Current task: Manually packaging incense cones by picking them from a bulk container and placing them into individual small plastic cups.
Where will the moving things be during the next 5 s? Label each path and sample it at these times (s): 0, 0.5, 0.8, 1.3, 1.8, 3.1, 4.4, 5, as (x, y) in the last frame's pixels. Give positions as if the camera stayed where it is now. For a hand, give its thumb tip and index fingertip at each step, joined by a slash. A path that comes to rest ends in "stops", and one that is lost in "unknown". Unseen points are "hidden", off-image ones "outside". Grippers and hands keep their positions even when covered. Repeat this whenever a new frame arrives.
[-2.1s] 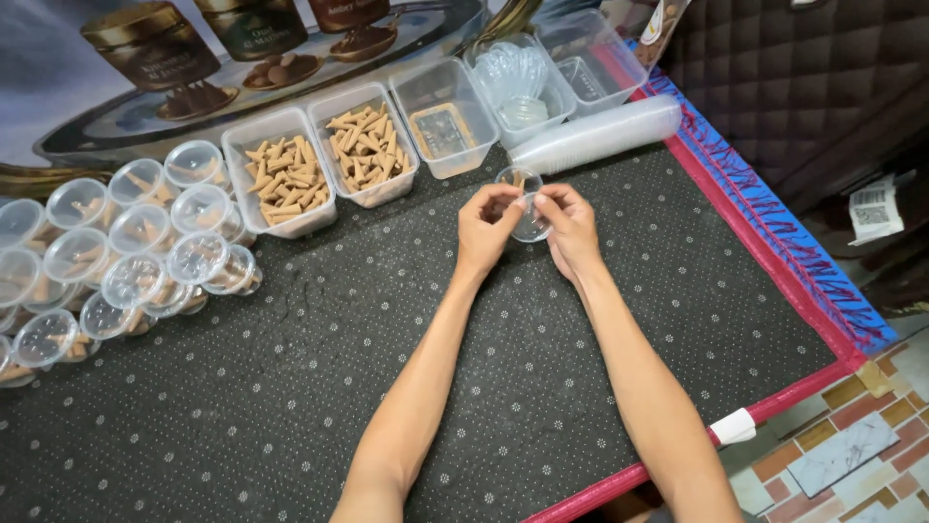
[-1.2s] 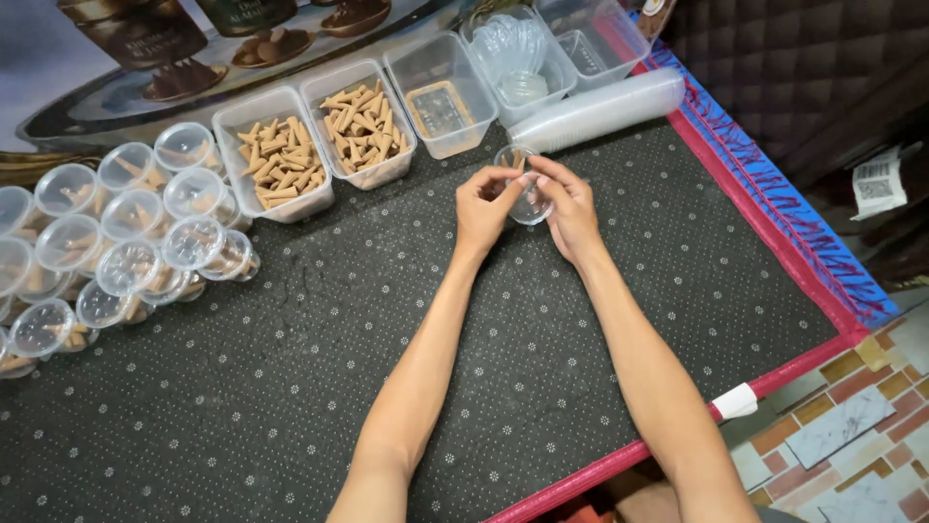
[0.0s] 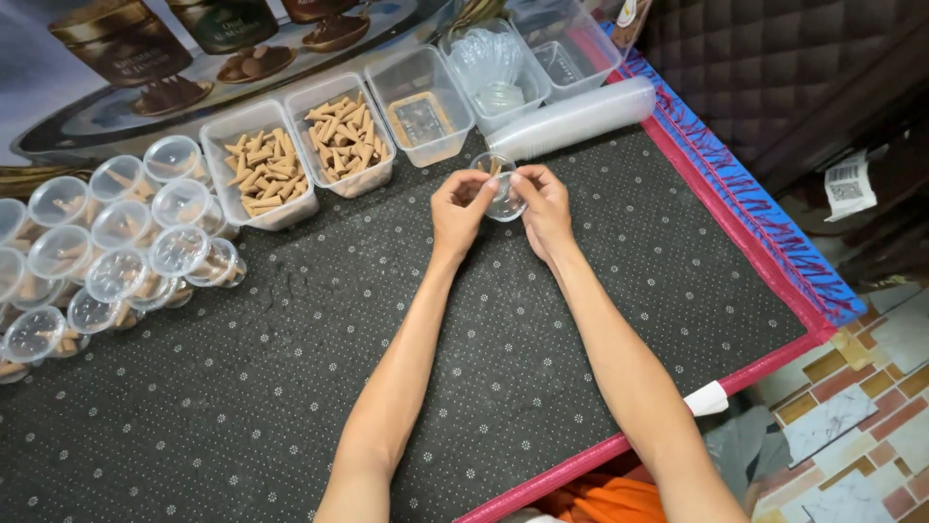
clear round plastic lid: (504, 198) (502, 203) (503, 199) (517, 191) (517, 174) (485, 171) (485, 175) (483, 178)
left hand: (498, 178)/(489, 169) (503, 184)/(497, 173) (498, 180)/(492, 169) (490, 183)/(479, 168) (509, 201)/(486, 170) (480, 176)/(464, 153) (475, 170)/(468, 156) (473, 170)/(464, 157)
right hand: (512, 178)/(514, 171) (503, 181)/(502, 168) (509, 174)/(510, 161) (527, 163)/(528, 159) (524, 165)/(520, 140) (493, 184)/(501, 155) stops

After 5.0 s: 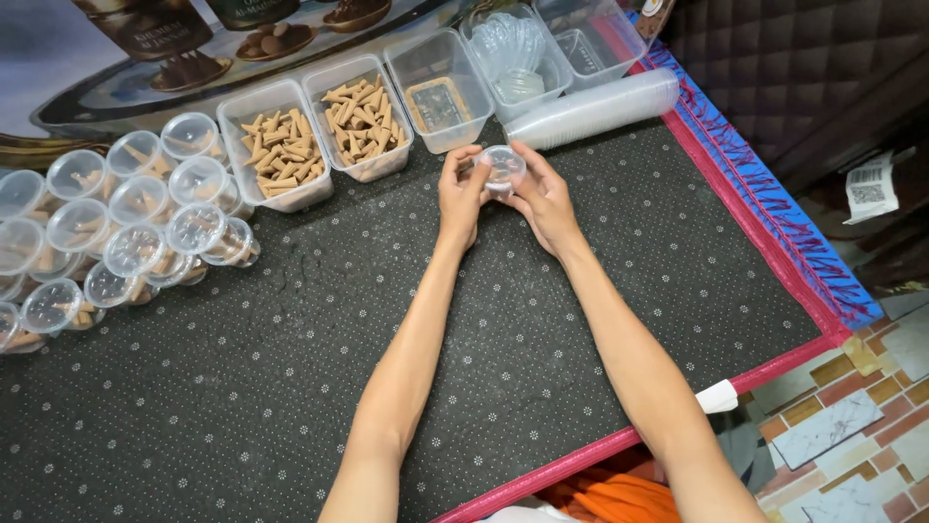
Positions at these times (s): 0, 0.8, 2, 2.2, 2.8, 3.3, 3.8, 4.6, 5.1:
left hand: (489, 158)/(481, 145) (488, 159)/(480, 152) (492, 160)/(497, 151) (504, 168)/(495, 139) (507, 170)/(503, 147) (492, 155)/(494, 152) (495, 158)/(491, 150) (496, 158)/(497, 150) (480, 160)/(473, 144)
right hand: (505, 175)/(513, 141) (503, 177)/(514, 142) (497, 198)/(510, 149) (496, 187)/(513, 142) (494, 199)/(511, 147) (500, 191)/(512, 148) (510, 179)/(518, 152) (501, 194)/(512, 147) (487, 200)/(502, 144)

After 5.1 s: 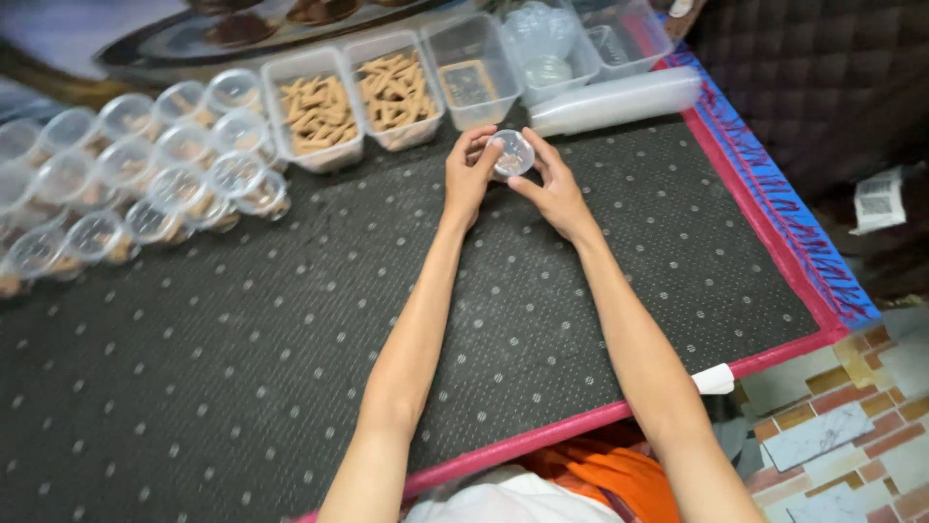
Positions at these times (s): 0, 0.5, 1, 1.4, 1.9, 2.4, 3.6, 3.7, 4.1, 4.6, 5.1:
clear round plastic lid: (509, 153) (317, 202) (158, 211) (152, 206) (139, 209) stops
small clear plastic cup with incense cones: (509, 158) (321, 210) (166, 219) (161, 215) (149, 217) stops
small clear plastic cup: hidden hidden hidden hidden hidden hidden (554, 118) (554, 118) (553, 119) (486, 152) (382, 179)
left hand: (502, 142)/(496, 127) (299, 237)/(275, 209) (133, 246)/(81, 240) (116, 254)/(77, 235) (122, 253)/(84, 237) (333, 244)/(320, 236) (559, 137)/(539, 104) (552, 135)/(538, 101) (550, 142)/(537, 106) (486, 177)/(465, 147) (387, 208)/(367, 181)
right hand: (505, 180)/(524, 128) (311, 234)/(323, 196) (154, 264)/(147, 234) (141, 270)/(126, 224) (150, 265)/(132, 228) (323, 236)/(309, 237) (573, 139)/(575, 111) (575, 137)/(577, 107) (578, 137)/(581, 107) (572, 146)/(580, 111) (517, 136)/(512, 116)

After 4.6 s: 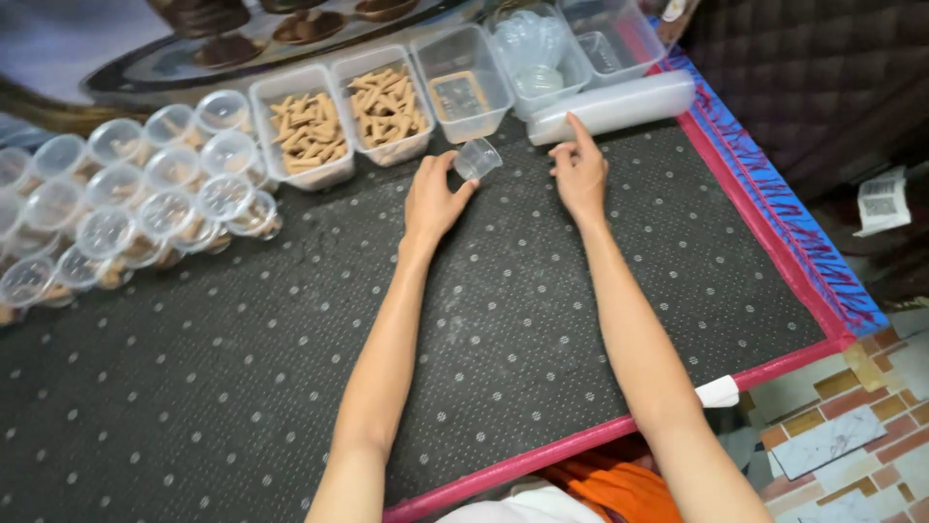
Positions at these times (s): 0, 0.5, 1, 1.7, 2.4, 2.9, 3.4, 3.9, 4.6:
small clear plastic cup: (478, 160) (374, 190) (365, 190) (371, 186) (367, 188) (367, 188) (370, 185) stops
left hand: (478, 186)/(456, 156) (380, 219)/(359, 193) (378, 215)/(350, 179) (380, 210)/(353, 176) (379, 208)/(354, 171) stops
right hand: (564, 150)/(571, 115) (509, 143)/(503, 123) (390, 148)/(399, 145) (405, 135)/(394, 136) (373, 189)/(371, 187) (368, 189)/(365, 187) (403, 132)/(401, 126) (376, 131)/(395, 139) (390, 160)/(381, 160)

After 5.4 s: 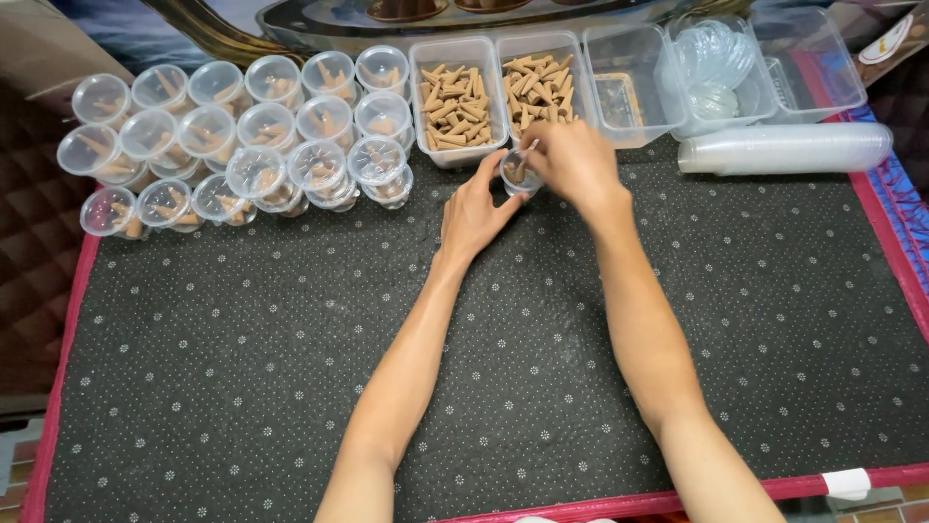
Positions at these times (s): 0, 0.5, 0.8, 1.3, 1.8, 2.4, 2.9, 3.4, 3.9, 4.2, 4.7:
brown incense cone: hidden hidden hidden hidden (548, 125) (520, 173) (524, 170) (526, 178) stops
right hand: (528, 157)/(523, 155) (528, 127)/(537, 135) (520, 128)/(534, 146) (516, 128)/(535, 151) (543, 125)/(545, 122) (523, 180)/(519, 178) (525, 171)/(520, 171) (546, 95)/(537, 87) (528, 89)/(524, 78) (535, 83)/(525, 88) (553, 142)/(543, 143)

